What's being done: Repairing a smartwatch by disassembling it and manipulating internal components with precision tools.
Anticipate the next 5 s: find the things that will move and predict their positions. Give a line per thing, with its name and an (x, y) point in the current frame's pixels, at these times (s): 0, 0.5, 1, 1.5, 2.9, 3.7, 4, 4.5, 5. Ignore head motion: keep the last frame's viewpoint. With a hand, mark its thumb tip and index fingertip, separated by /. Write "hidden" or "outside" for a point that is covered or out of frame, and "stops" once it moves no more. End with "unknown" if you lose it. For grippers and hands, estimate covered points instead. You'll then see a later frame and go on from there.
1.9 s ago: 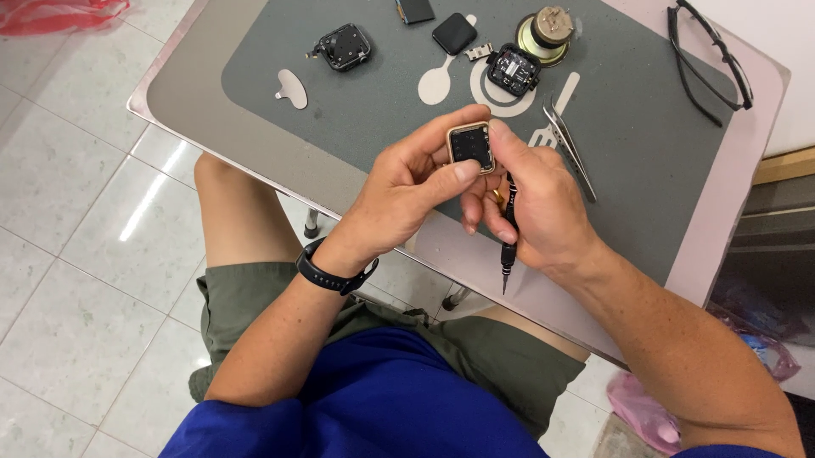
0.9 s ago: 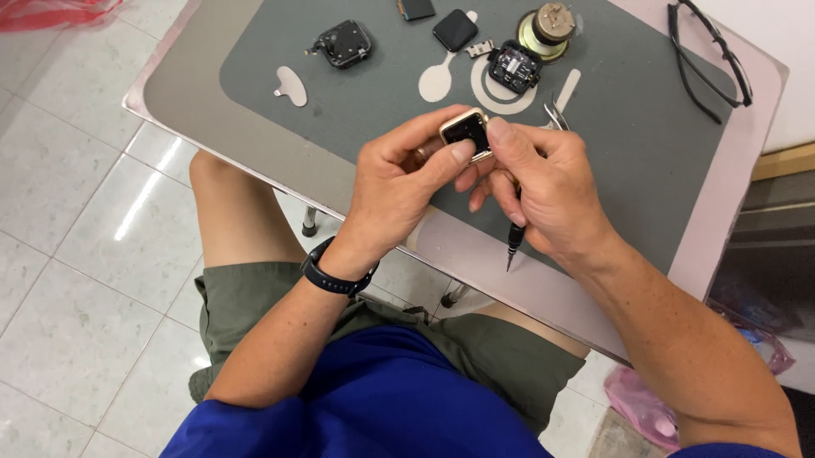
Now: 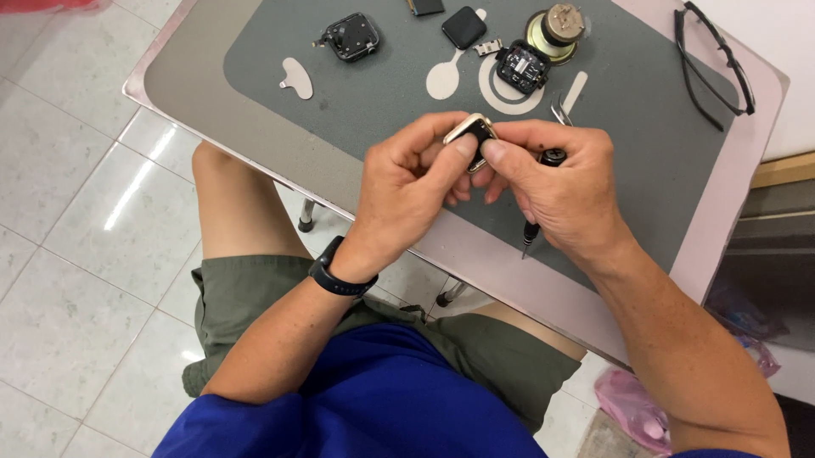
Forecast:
gold smartwatch case: (472, 140) (464, 146) (466, 157) (473, 152) (488, 150) (494, 148) (492, 152) (490, 155) (486, 143)
left hand: (467, 142)/(478, 121) (462, 145)/(470, 147) (467, 152)/(478, 156) (463, 144)/(489, 142) (464, 160)/(497, 117) (496, 191)/(493, 108) (497, 196)/(498, 115) (495, 195)/(497, 122) (500, 184)/(480, 108)
right hand: (489, 147)/(482, 130) (486, 153)/(486, 119) (484, 160)/(482, 130) (490, 153)/(486, 123) (514, 144)/(500, 119) (506, 145)/(503, 111) (505, 148)/(498, 117) (519, 140)/(498, 120) (515, 132)/(495, 110)

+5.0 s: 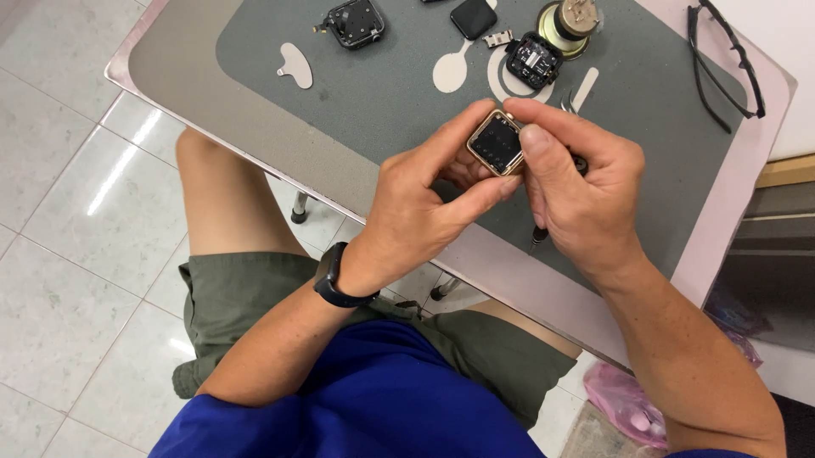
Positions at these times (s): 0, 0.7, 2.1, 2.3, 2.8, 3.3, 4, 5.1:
gold smartwatch case: (498, 141) (498, 143) (517, 141) (516, 141) (520, 147) (520, 140) (514, 128) (510, 126)
left hand: (510, 184)/(493, 104) (514, 185)/(492, 108) (489, 166)/(492, 117) (492, 178)/(489, 112) (498, 180)/(503, 124) (497, 172)/(494, 118) (478, 156)/(478, 99) (469, 147)/(479, 108)
right hand: (530, 131)/(509, 106) (525, 127)/(493, 123) (523, 127)/(490, 132) (528, 122)/(496, 129) (528, 116)/(497, 123) (532, 126)/(497, 120) (531, 118)/(507, 111) (521, 125)/(504, 110)

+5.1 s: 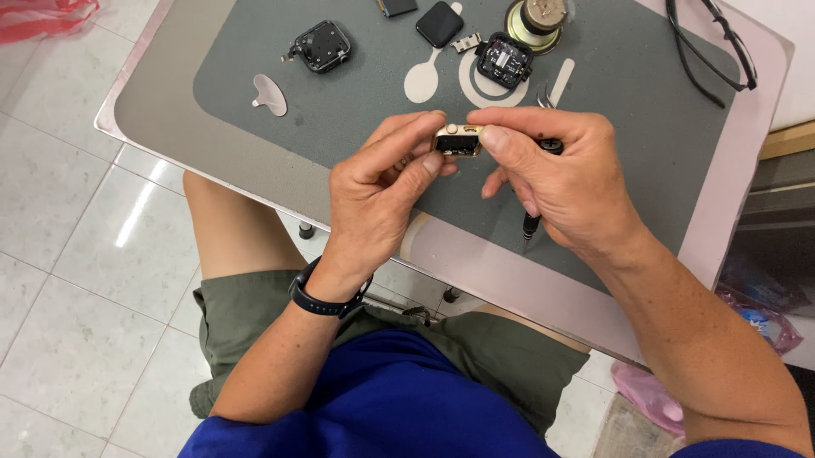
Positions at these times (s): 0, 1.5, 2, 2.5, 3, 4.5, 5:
gold smartwatch case: (457, 140) (483, 167) (519, 189) outside outside hidden hidden
black precision screwdriver: (537, 198) (665, 140) (704, 68) (671, 24) (650, 66) (571, 124) (611, 180)
black smartwatch case: (322, 46) (322, 46) (322, 46) (322, 46) (322, 46) (487, 192) (486, 194)
left hand: (438, 157)/(441, 119) (455, 163)/(458, 134) (466, 181)/(475, 165) outside outside (469, 213)/(511, 144) (478, 216)/(509, 148)
right hand: (485, 131)/(468, 117) (740, 16)/(722, 30) outside/(701, 10) (648, 13)/outside outside/(627, 19) (546, 106)/(585, 102) (554, 138)/(583, 116)

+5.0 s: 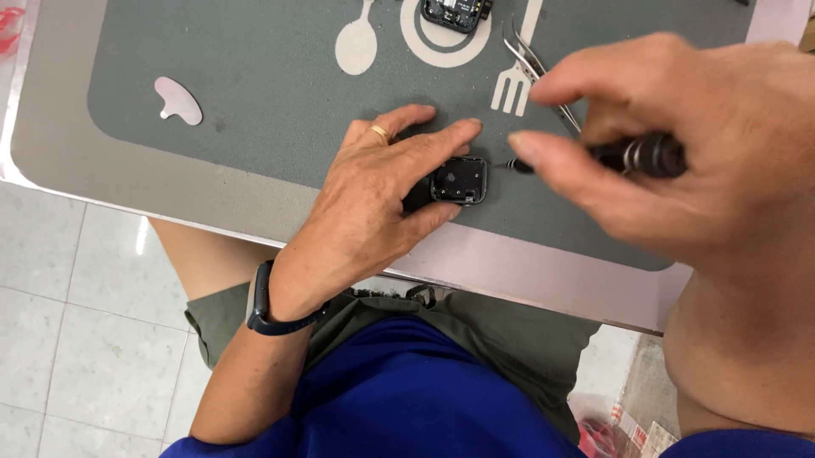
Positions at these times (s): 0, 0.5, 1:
black precision screwdriver: (599, 158) (559, 163) (552, 164)
left hand: (451, 209)/(470, 128) (457, 209)/(468, 182) (449, 207)/(473, 153)
right hand: (520, 111)/(553, 77) (493, 126)/(509, 105) (484, 134)/(498, 106)

